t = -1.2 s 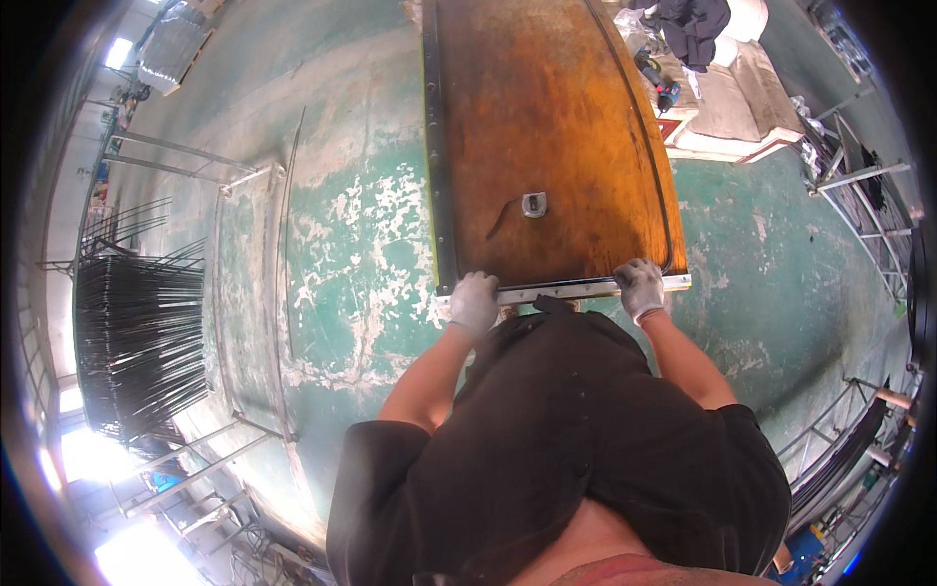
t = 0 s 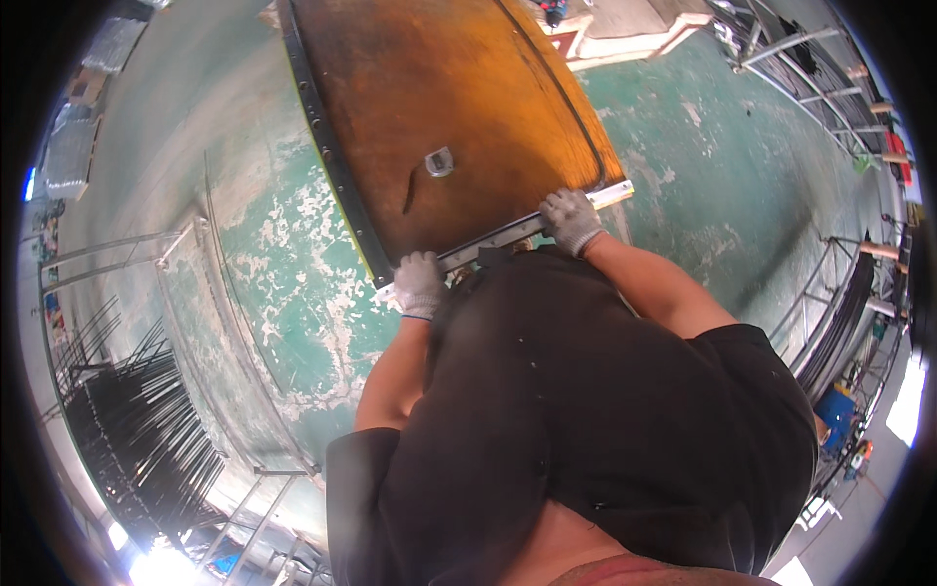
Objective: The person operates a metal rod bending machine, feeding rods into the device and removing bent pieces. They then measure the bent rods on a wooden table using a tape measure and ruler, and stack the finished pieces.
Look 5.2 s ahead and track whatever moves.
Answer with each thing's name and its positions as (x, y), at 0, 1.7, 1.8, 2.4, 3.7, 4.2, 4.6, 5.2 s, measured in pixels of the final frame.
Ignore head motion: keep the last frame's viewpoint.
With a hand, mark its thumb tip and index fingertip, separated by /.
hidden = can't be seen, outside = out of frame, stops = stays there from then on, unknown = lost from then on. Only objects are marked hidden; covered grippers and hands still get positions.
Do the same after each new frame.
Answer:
green tape measure: (439, 163) (298, 272) (295, 271) (185, 214) (195, 100) (196, 93) stops
U-shaped black metal rod: (489, 234) (549, 182) stops
left hand: (436, 268)/(429, 264) (309, 277)/(300, 251) (306, 278)/(300, 253) (213, 222)/(214, 228) (209, 110)/(206, 120) stops
right hand: (547, 221)/(545, 213) (287, 264)/(302, 264) (286, 263)/(302, 263) (479, 18)/(473, 29) outside outside stops

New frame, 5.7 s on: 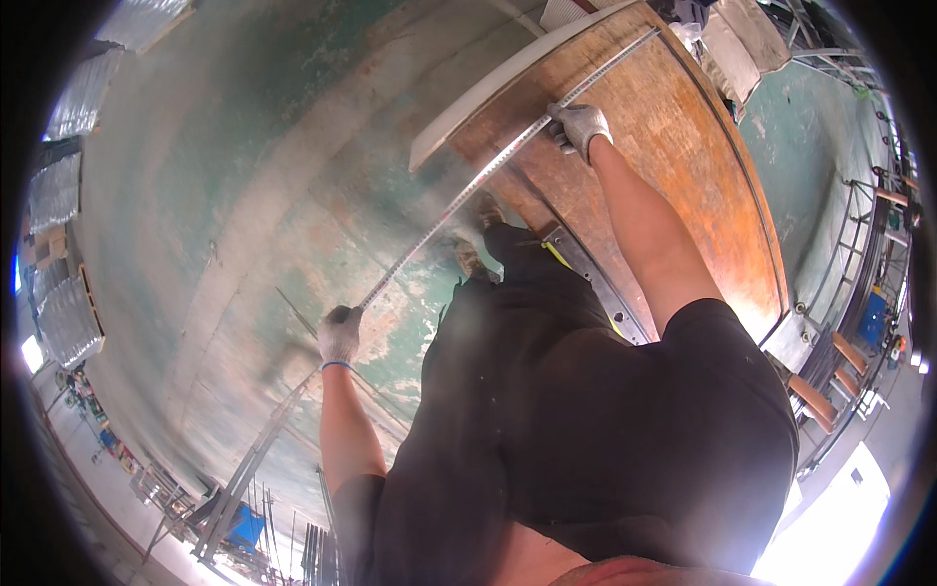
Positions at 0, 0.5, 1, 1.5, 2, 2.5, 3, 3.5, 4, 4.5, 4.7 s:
green tape measure: (343, 315) (338, 307) (335, 307) (337, 308) (411, 269) (477, 300) (633, 291) (682, 274) hidden hidden hidden
U-shaped black metal rod: (772, 331) (772, 331) (772, 331) (772, 331) (772, 331) (735, 374) (772, 392) (675, 415) (682, 454) (694, 459) (694, 456)
left hand: (357, 309)/(355, 317) (351, 302)/(348, 310) (346, 301)/(343, 311) (348, 299)/(346, 310) (431, 259)/(429, 268) (500, 283)/(487, 287) (646, 300)/(627, 291) (680, 288)/(682, 273) (787, 479)/(791, 469) (773, 465)/(769, 464) (772, 461)/(768, 460)
right hand: (549, 105)/(551, 120) (550, 106)/(551, 121) (547, 108)/(549, 122) (550, 107)/(551, 122) (593, 244)/(605, 232) (619, 309)/(626, 313) (820, 453)/(820, 451) outside outside (692, 547)/(693, 544) (694, 531)/(694, 526)

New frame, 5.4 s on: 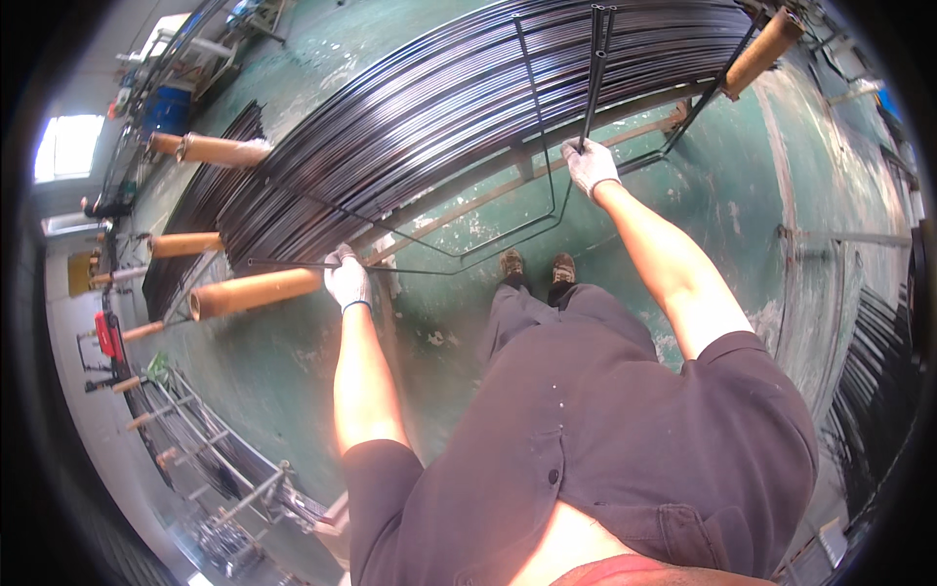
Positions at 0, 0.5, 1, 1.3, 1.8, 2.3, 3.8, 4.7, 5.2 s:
U-shaped black metal rod: (511, 246) (501, 211) (581, 170) (693, 136) (709, 119) (715, 124) hidden hidden hidden
U-shaped black metal rod: (507, 234) (510, 232) (542, 218) (618, 186) (631, 178) (630, 176) (804, 165) (824, 99) (856, 133)
pair of U-shaped black rods: (640, 160) (640, 160) (640, 160) (640, 160) (628, 168) (627, 165) (804, 163) (824, 99) (856, 134)
left hand: (341, 244)/(347, 252) (338, 197)/(341, 200) (381, 193)/(389, 199) (500, 130)/(504, 136) (552, 85)/(543, 78) (567, 97)/(561, 99) (875, 146)/(874, 141) unknown
right hand: (562, 148)/(567, 148) (527, 100)/(534, 85) (629, 96)/(626, 103) (714, 82)/(710, 87) (735, 62)/(740, 64) (706, 48)/(710, 55) unknown

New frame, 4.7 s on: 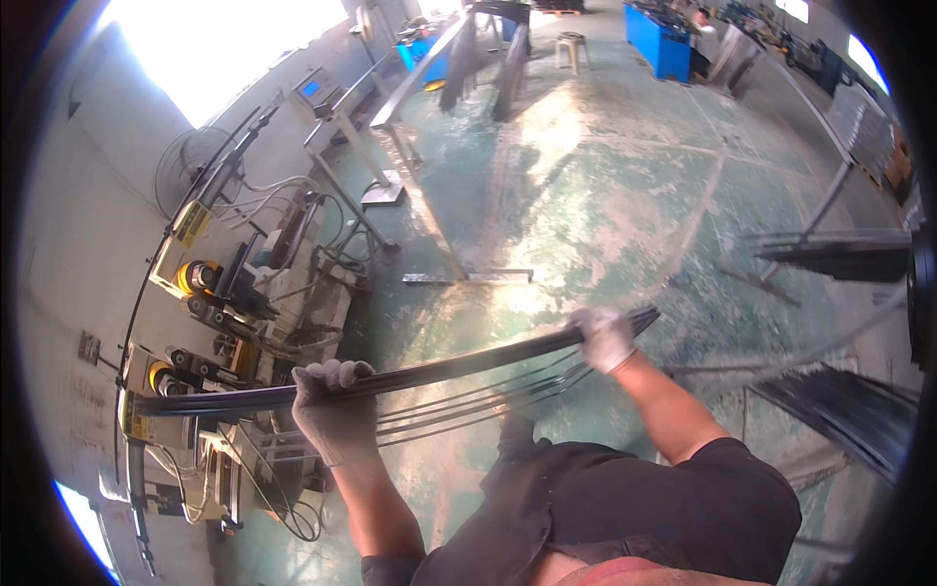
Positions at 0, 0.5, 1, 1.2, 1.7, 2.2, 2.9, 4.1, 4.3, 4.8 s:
U-shaped black metal rod: (476, 413) (463, 236) (452, 159) (460, 127) hidden hidden hidden hidden hidden hidden
U-shaped black metal rod: (473, 406) (460, 233) (450, 157) (458, 127) hidden hidden hidden hidden hidden hidden
pair of U-shaped black rods: (471, 396) (469, 239) (453, 164) (468, 137) hidden hidden hidden hidden hidden hidden
left hand: (292, 366)/(315, 386) (292, 310)/(297, 307) (328, 254)/(334, 244) (360, 248)/(366, 245) (371, 304)/(371, 306) (374, 440)/(377, 443) (407, 567)/(415, 569) outside outside outside
right hand: (586, 331)/(575, 321) (502, 96)/(490, 83) (419, 69)/(414, 66) (431, 84)/(426, 77) (437, 60)/(441, 50) (329, 197)/(335, 195) (334, 501)/(328, 498) outside outside outside

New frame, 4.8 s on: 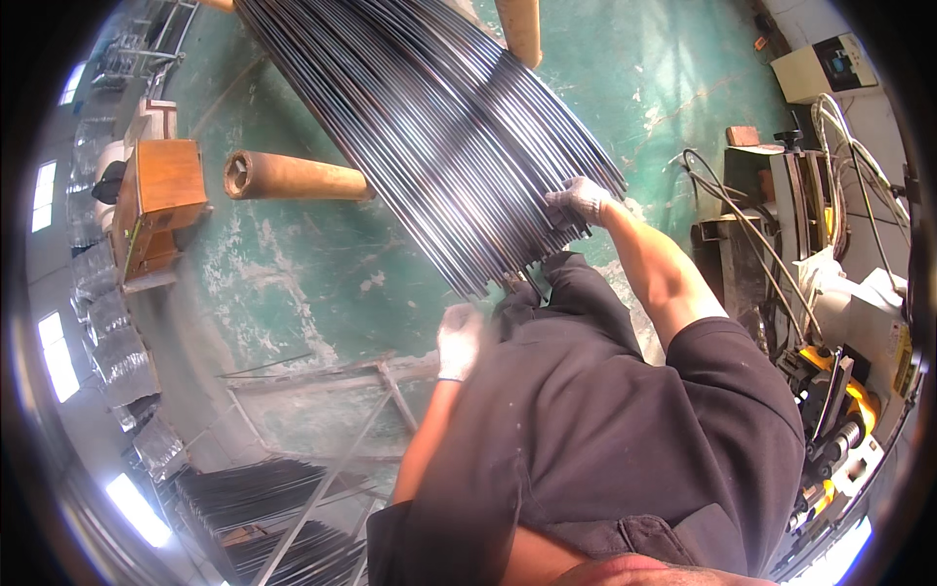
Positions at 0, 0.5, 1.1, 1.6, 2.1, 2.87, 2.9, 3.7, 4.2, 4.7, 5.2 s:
bunch of straight metal rods: (439, 95) (442, 108) (552, 214) (585, 292) (668, 330) (772, 345) (772, 349) (785, 319) (781, 312) (784, 307) (790, 297)
left hand: (471, 315)/(467, 308) (471, 289)/(468, 285) (500, 143)/(512, 149) (571, 232)/(574, 235) (778, 349)/(781, 340) (865, 275)/(859, 282) (862, 268)/(856, 276) (858, 283)/(849, 291) (832, 231)/(834, 227) (841, 262)/(843, 253) (834, 256)/(836, 250)
right hand: (548, 195)/(550, 197) (531, 190)/(550, 210) (654, 482)/(666, 477) (666, 433)/(666, 432) (699, 491)/(720, 476) (774, 490)/(776, 485) (781, 486)/(783, 481) (806, 456)/(805, 449) (799, 452)/(799, 441) (797, 470)/(790, 463) (805, 449)/(801, 429)

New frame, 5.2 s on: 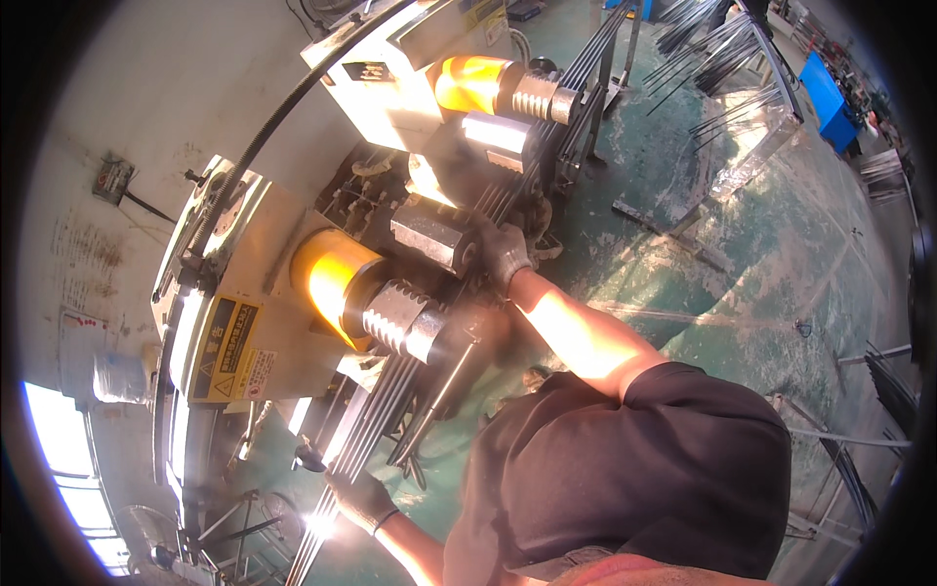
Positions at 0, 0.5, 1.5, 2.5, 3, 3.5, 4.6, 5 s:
bunch of straight metal rods: (403, 366) (416, 362) (374, 423) (368, 443) (430, 351) (484, 213) stops
left hand: (344, 468)/(336, 460) (343, 473)/(350, 452) outside/(288, 584) outside outside/(294, 581) (410, 509)/(412, 505) (480, 408)/(484, 410) (457, 427)/(458, 427)
right hand: (476, 211)/(470, 237) (496, 198)/(515, 199) (556, 398)/(563, 408) (555, 394)/(560, 403) (526, 410)/(531, 416) (585, 372)/(589, 369) (582, 259)/(587, 271) (610, 293)/(620, 299)

